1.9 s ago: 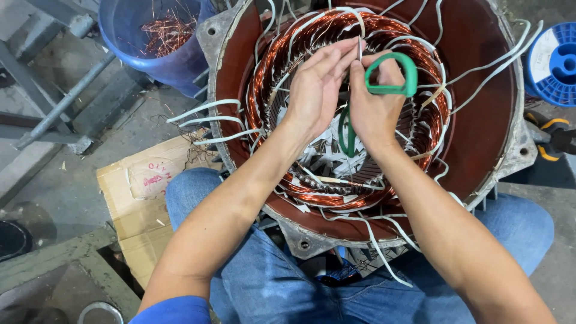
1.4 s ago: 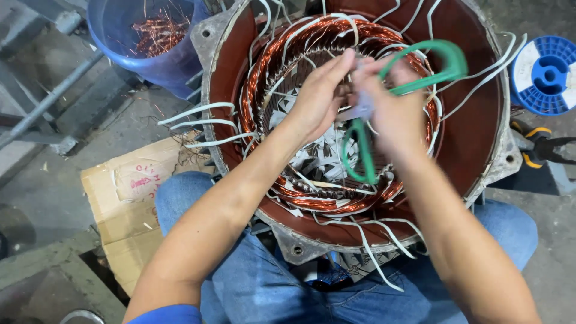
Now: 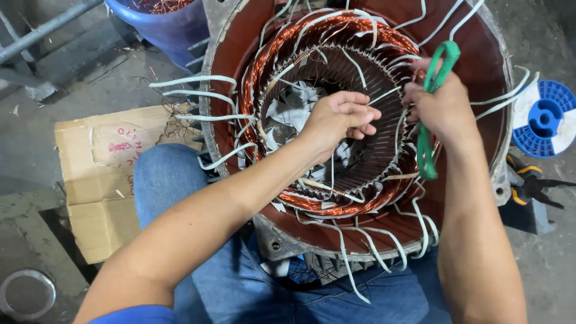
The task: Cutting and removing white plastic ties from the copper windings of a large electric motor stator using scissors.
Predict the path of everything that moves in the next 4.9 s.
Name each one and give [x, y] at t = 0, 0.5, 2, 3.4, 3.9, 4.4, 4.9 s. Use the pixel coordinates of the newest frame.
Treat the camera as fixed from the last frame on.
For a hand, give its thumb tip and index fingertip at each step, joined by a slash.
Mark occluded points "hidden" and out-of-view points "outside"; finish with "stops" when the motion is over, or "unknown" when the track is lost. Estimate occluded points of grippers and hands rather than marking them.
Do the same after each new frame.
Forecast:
green-handled scissors: [428, 99] [395, 138] [423, 96] [487, 84] [408, 101] [435, 99] [466, 88]
left hand: [370, 114]/[366, 97] [370, 119]/[366, 90] [386, 43]/[376, 73] [377, 50]/[358, 74] [341, 44]/[358, 56] [368, 87]/[374, 55] [361, 58]/[365, 75]
right hand: [402, 89]/[411, 64] [367, 139]/[383, 132] [410, 78]/[406, 60] [470, 44]/[473, 37] [392, 73]/[387, 70] [436, 66]/[436, 63] [469, 53]/[465, 57]

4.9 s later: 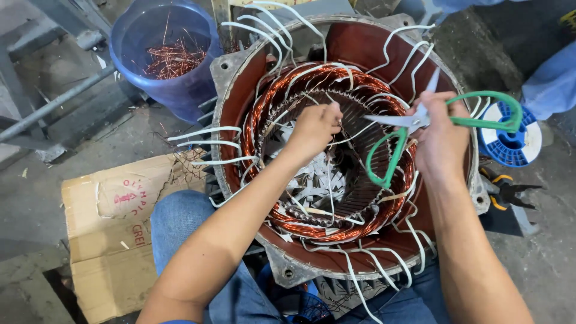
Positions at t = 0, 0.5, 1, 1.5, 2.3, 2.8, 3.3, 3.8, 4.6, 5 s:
green-handled scissors: [425, 122] [355, 148] [478, 121] [464, 122] [347, 191] [350, 186] [366, 173] [409, 146] [383, 166] [401, 161]
left hand: [336, 104]/[342, 117] [323, 97]/[335, 95] [340, 135]/[331, 145] [317, 168]/[310, 169] [314, 172]/[310, 171] [318, 175]/[307, 173] [304, 160]/[298, 161] [317, 167]/[310, 166] [337, 184]/[343, 182] [341, 180]/[344, 192]
right hand: [421, 95]/[419, 98] [341, 135]/[339, 142] [481, 93]/[481, 95] [462, 94]/[461, 93] [331, 199]/[320, 175] [331, 198]/[320, 177] [341, 182]/[340, 182] [381, 136]/[375, 140] [360, 159]/[356, 160] [368, 164]/[369, 161]

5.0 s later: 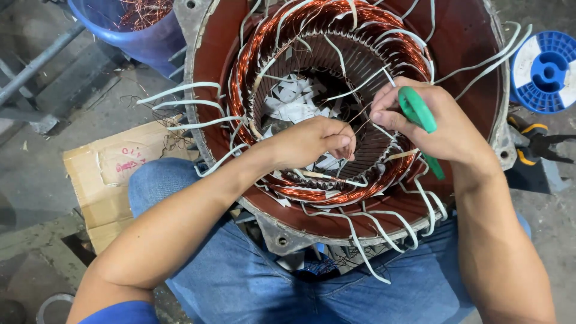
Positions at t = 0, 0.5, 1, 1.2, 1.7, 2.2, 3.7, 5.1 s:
green-handled scissors: [417, 115] [440, 101] [371, 140] [370, 138] [384, 133] [396, 123] [424, 118] [372, 111]
left hand: [346, 141]/[349, 156] [320, 138]/[337, 122] [315, 109]/[332, 115] [317, 109]/[342, 97] [323, 116]/[340, 112] [331, 109]/[347, 101] [323, 101]/[335, 95] [321, 125]/[322, 136]
right hand: [377, 121]/[378, 117] [406, 87]/[414, 47] [354, 127]/[347, 110] [354, 118]/[351, 104] [361, 112]/[358, 104] [380, 95]/[378, 84] [397, 94]/[398, 87] [353, 97]/[353, 79]

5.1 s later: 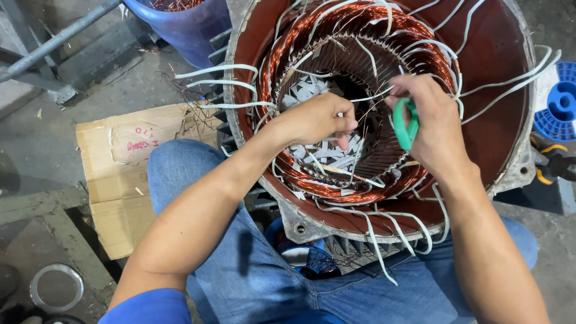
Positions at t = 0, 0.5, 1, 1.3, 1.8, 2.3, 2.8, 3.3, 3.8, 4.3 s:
green-handled scissors: [405, 115] [409, 138] [390, 145] [386, 140] [380, 145] [387, 137] [483, 106] [486, 95] [481, 117] [446, 121]
left hand: [351, 123]/[350, 134] [345, 109]/[343, 121] [344, 106]/[348, 114] [345, 104]/[350, 113] [347, 101]/[351, 111] [356, 81]/[359, 113] [308, 35]/[320, 32] [385, 114]/[356, 104] [384, 102]/[389, 107] [387, 105]/[391, 112]
right hand: [388, 99]/[392, 81] [393, 113]/[395, 103] [365, 130]/[373, 134] [360, 130]/[361, 124] [355, 135]/[352, 127] [365, 127]/[362, 117] [463, 80]/[478, 56] [488, 64]/[497, 50] [445, 91]/[445, 75] [420, 128]/[409, 116]

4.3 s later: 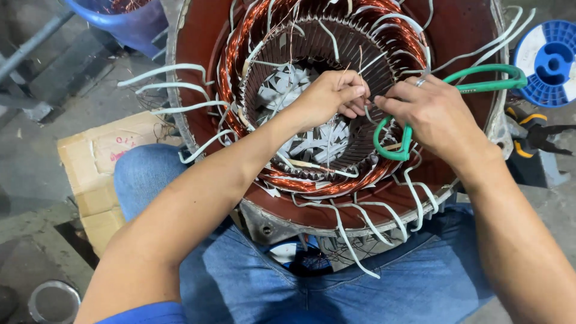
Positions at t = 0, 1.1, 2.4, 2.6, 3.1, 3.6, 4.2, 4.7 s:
green-handled scissors: [423, 101] [428, 88] [437, 79] [431, 82] [450, 80] [464, 58] [364, 77] [364, 63]
left hand: [361, 89]/[366, 96] [375, 98]/[381, 112] [316, 35]/[324, 44] [311, 35]/[318, 45] [322, 38]/[325, 46] [323, 74]/[324, 65] [321, 90]/[331, 64] [305, 54]/[318, 56]
right hand: [396, 111]/[383, 99] [412, 81]/[405, 28] [418, 72]/[406, 48] [416, 77]/[401, 54] [425, 67]/[413, 50] [434, 20]/outside [342, 69]/[339, 61] [335, 59]/[332, 52]

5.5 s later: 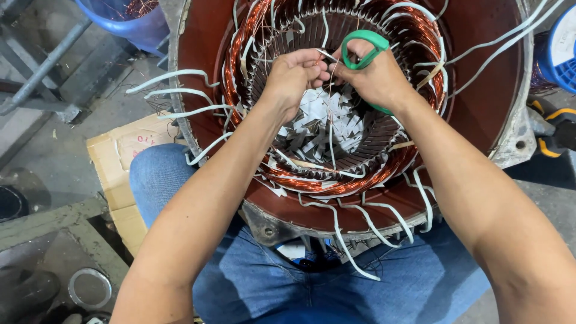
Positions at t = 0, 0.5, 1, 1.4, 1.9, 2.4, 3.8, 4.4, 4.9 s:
green-handled scissors: [360, 65] [353, 71] [359, 57] [359, 65] [366, 63] [389, 50] [365, 71] [365, 76] [368, 66]
left hand: [317, 68]/[323, 55] [321, 65]/[326, 48] [323, 60]/[331, 46] [322, 68]/[329, 48] [329, 66]/[331, 45] [331, 81]/[336, 46] [329, 99]/[336, 68] [327, 93]/[337, 59] [326, 86]/[339, 54]
right hand: [334, 70]/[341, 65] [339, 69]/[343, 74] [340, 62]/[348, 61] [343, 67]/[348, 68] [344, 70]/[353, 69] [364, 60]/[364, 52] [351, 73]/[351, 76] [364, 76]/[358, 78] [351, 76]/[356, 71]

